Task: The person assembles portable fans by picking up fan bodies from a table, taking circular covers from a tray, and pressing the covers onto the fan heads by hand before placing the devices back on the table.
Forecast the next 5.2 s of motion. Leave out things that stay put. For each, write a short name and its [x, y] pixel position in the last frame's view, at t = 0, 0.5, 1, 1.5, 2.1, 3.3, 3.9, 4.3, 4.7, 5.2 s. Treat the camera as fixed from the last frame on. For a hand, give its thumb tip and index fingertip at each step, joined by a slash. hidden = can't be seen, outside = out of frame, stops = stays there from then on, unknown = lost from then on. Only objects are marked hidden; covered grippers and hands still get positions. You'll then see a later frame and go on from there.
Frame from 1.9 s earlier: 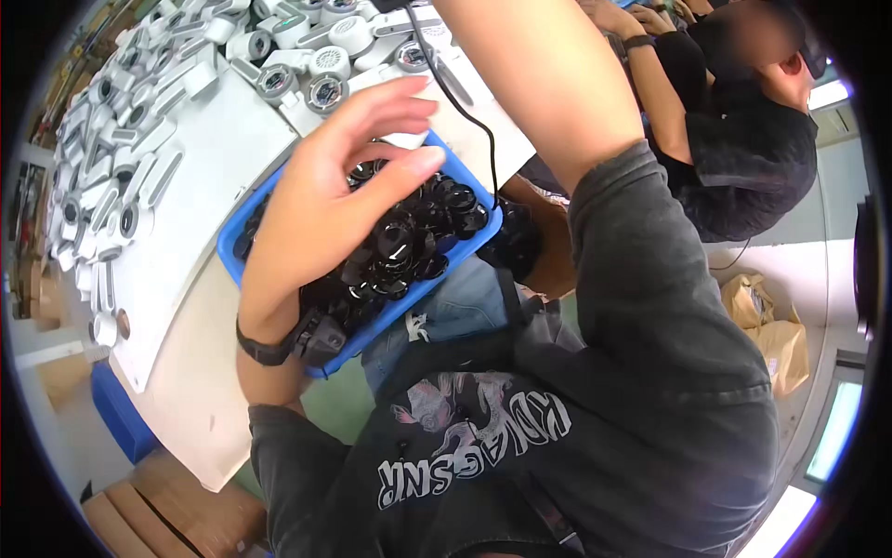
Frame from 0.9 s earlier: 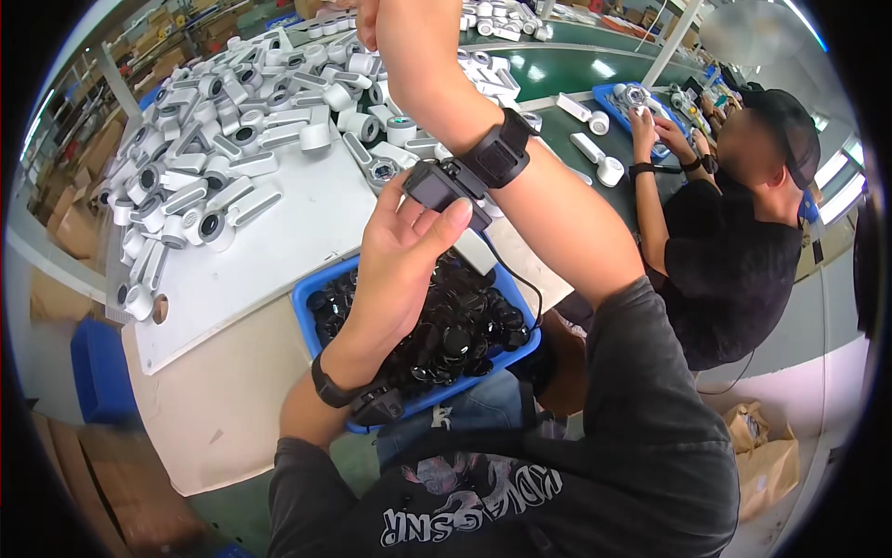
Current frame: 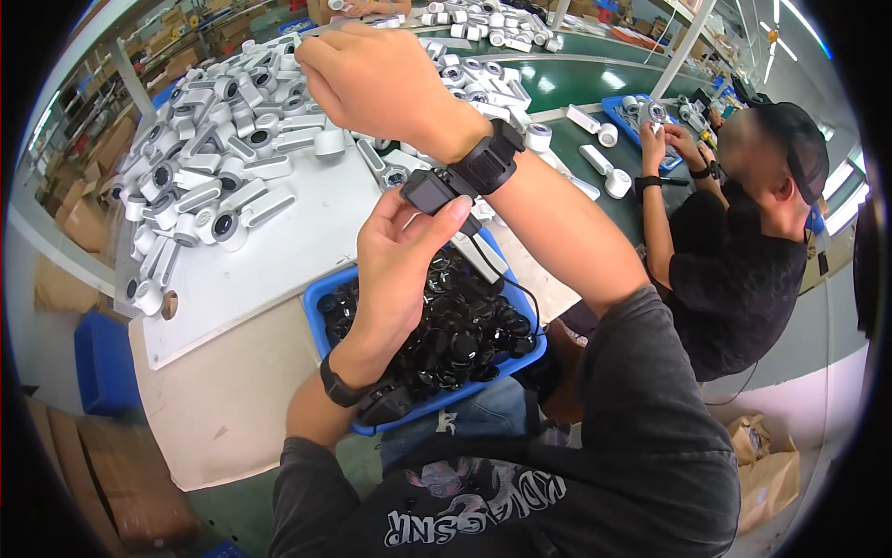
white handheld fan: [471, 247] [471, 247] [471, 247] [471, 247] [471, 247] [412, 205] [311, 205] [311, 209] [301, 195] [326, 183]
black round cover: hidden hidden hidden hidden hidden hidden hidden hidden [397, 204] [375, 159]
left hand: [461, 206]/[444, 189] [465, 207]/[454, 186] [492, 228]/[463, 197] [549, 362]/[561, 325] [518, 404]/[540, 341] [433, 197]/[406, 170] [296, 159]/[309, 146] [302, 160]/[311, 144] [311, 159]/[305, 146] [355, 168]/[335, 153]
right hand: [309, 69]/[308, 62] [296, 62]/[292, 73] [339, 83]/[334, 88] [394, 37]/[378, 46] [402, 158]/[391, 154] [419, 139]/[418, 129] [424, 265]/[431, 233] [434, 264]/[436, 239] [421, 220]/[395, 188] [393, 187]/[381, 132]

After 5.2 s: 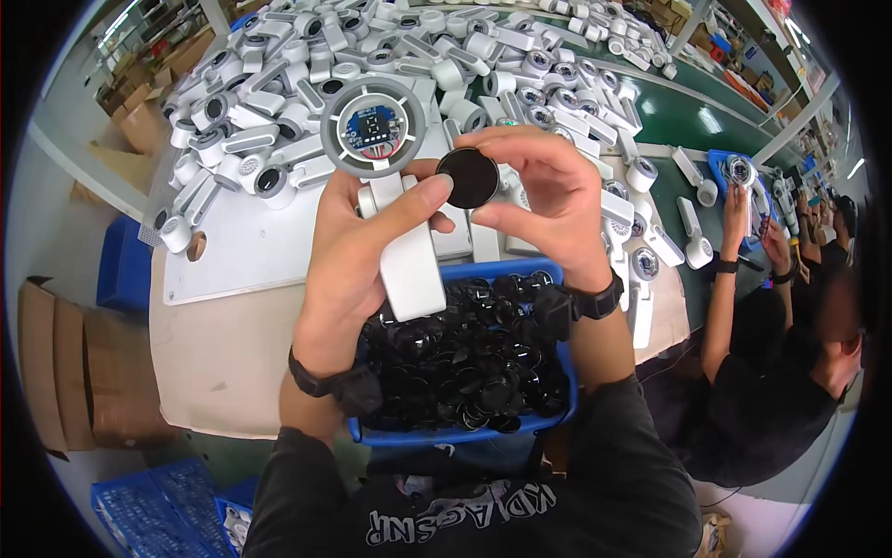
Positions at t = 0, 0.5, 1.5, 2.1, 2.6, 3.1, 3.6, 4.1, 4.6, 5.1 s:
white handheld fan: [393, 195] [401, 197] [450, 186] [456, 163] [444, 173] [467, 208] [461, 215] [424, 156] [368, 124] hidden
black round cover: [467, 177] [488, 157] [469, 206] [481, 207] [457, 223] [465, 249] [463, 227] [369, 97] hidden hidden
left hand: [437, 186]/[416, 148] [399, 152]/[421, 143] [409, 161]/[419, 101] [444, 218]/[402, 97] [468, 254]/[384, 105] [465, 275]/[439, 147] [458, 228]/[457, 152] [371, 137]/[338, 95] [342, 156]/[338, 114] [332, 162]/[344, 131]
right hand: [480, 220]/[485, 145] [518, 168]/[500, 142] [491, 207]/[498, 182] [499, 205]/[513, 192] [474, 228]/[506, 205] [461, 266]/[498, 133] [465, 246]/[487, 139] [495, 198]/[461, 209] [381, 101]/[374, 119] [287, 49]/[289, 35]

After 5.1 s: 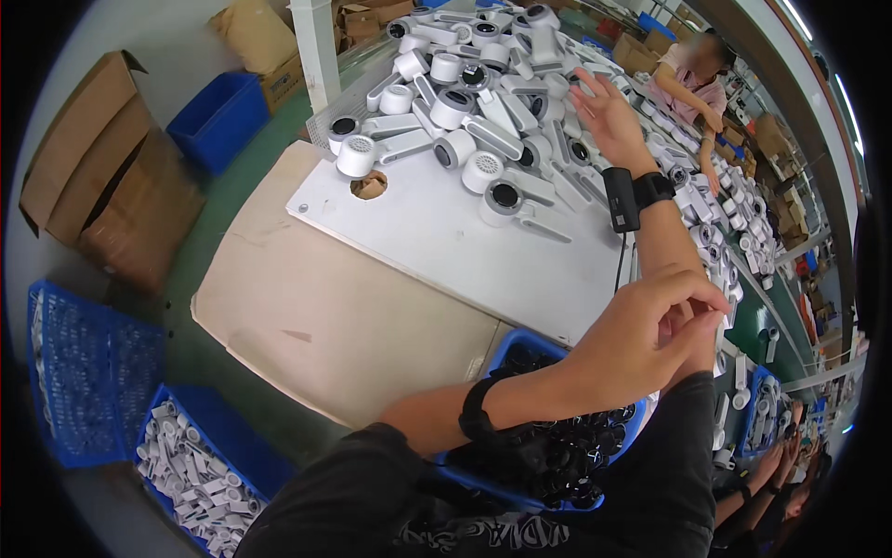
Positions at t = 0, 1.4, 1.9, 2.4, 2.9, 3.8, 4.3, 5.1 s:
white handheld fan: hidden [684, 355] [661, 391] [669, 370] [679, 358] [683, 339] [699, 342] [721, 338]
black round cover: hidden hidden hidden hidden [734, 356] [715, 329] [719, 364] [704, 363]
left hand: [713, 326]/[720, 309] [709, 369]/[705, 329] [713, 327]/[698, 333] [699, 317]/[695, 304] [693, 324]/[686, 294] [685, 290]/[682, 261] [705, 313]/[696, 262] [708, 381]/[710, 270]
right hand: [584, 96]/[582, 80] [678, 385]/[692, 348] [638, 408]/[646, 390] [612, 412]/[627, 389] [749, 373]/[749, 316] [733, 339]/[726, 298] [717, 369]/[734, 350] [708, 363]/[727, 366]

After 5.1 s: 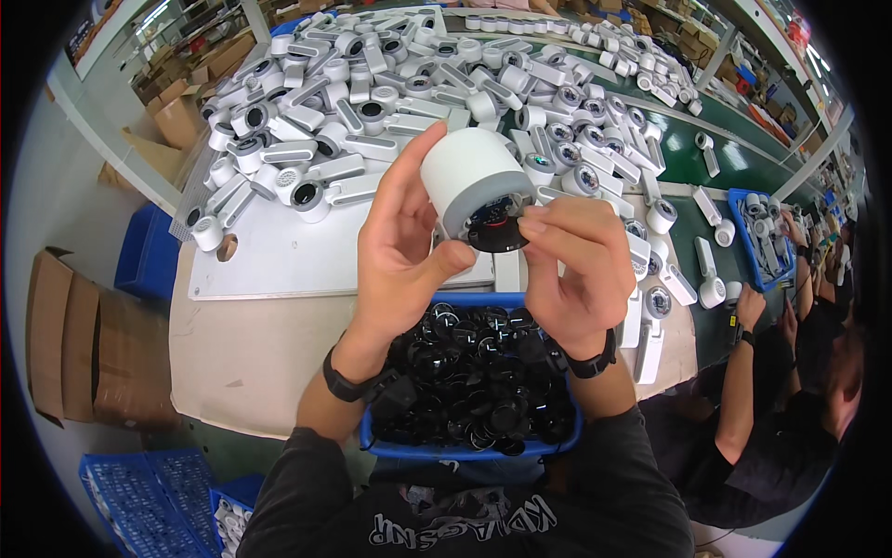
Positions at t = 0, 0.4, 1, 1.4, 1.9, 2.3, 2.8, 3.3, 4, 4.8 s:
white handheld fan: [477, 193] [472, 187] [456, 203] [453, 213] [474, 237] [478, 242] [404, 203] [420, 138] [289, 28] hidden
black round cover: [498, 234] [498, 226] [468, 253] [465, 270] [473, 251] [477, 252] [367, 161] hidden hidden hidden
left hand: [482, 258]/[430, 130] [485, 259]/[423, 130] [476, 279]/[390, 142] [463, 308]/[391, 146] [463, 257]/[465, 184] [463, 245]/[470, 187] [342, 159]/[355, 129] [323, 154]/[334, 134] [328, 178]/[341, 148] [419, 206]/[436, 177]
right hand: [526, 229]/[529, 220] [524, 226]/[531, 214] [487, 246]/[534, 203] [476, 252]/[517, 204] [476, 274]/[502, 164] [482, 261]/[493, 169] [462, 266]/[456, 228] [441, 118]/[431, 151] [320, 48]/[320, 43] [614, 318]/[624, 290]

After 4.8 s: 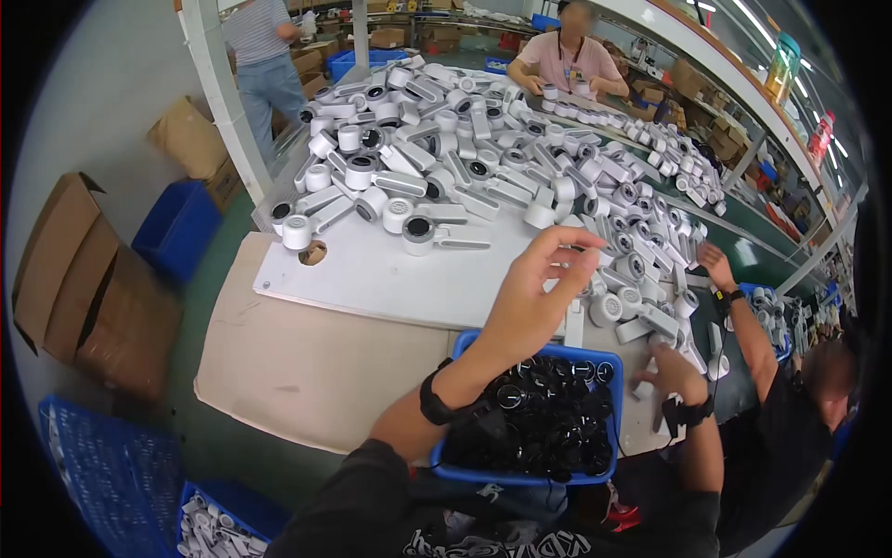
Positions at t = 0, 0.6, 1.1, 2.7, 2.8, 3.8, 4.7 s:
white handheld fan: hidden [668, 345] [607, 326] [583, 305] [585, 305] [573, 296] [622, 286]
black round cover: hidden hidden hidden [638, 274] [626, 276] [634, 266] [614, 309]
left hand: [594, 261]/[597, 244] [601, 267]/[603, 251] [614, 288]/[616, 289] [569, 236]/[581, 242] [583, 250]/[586, 248] [599, 287]/[580, 251] [608, 275]/[590, 221]
right hand: [641, 376]/[650, 354] [639, 373]/[650, 342] [651, 361]/[652, 315] [637, 286]/[643, 252] [632, 283]/[639, 254] [642, 280]/[641, 264] [630, 311]/[639, 305]

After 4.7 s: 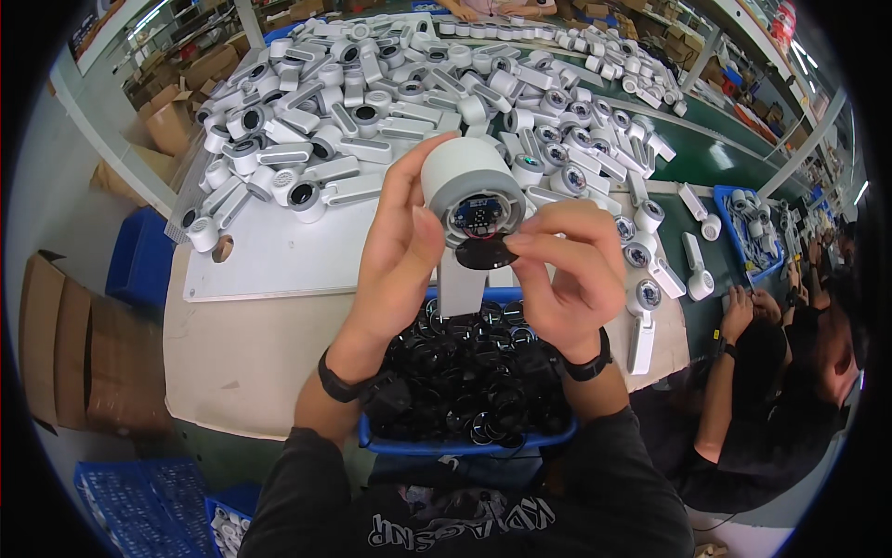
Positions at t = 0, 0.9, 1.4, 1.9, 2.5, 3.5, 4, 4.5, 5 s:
white handheld fan: [467, 220] [473, 203] [466, 210] [483, 242] [442, 212] [347, 79] hidden hidden hidden
black round cover: [485, 252] [489, 252] [485, 265] [484, 253] [438, 182] hidden hidden hidden hidden
white handheld fan: [654, 268] [654, 268] [654, 268] [654, 268] [654, 268] [654, 268] [654, 268] [654, 268] [602, 233]
left hand: [424, 212]/[440, 139] [500, 292]/[427, 137] [488, 310]/[414, 140] [482, 259]/[486, 186] [412, 175]/[411, 137] [325, 148]/[323, 126] [345, 162]/[349, 134] [340, 160]/[362, 127] [442, 189]/[462, 160]
right hand: [519, 250]/[519, 242] [509, 255]/[522, 240] [494, 260]/[537, 191] [495, 271]/[506, 172] [446, 293]/[452, 218] [362, 76]/[375, 92] [398, 108]/[375, 95] [615, 319]/[629, 304] [622, 230]/[614, 238]

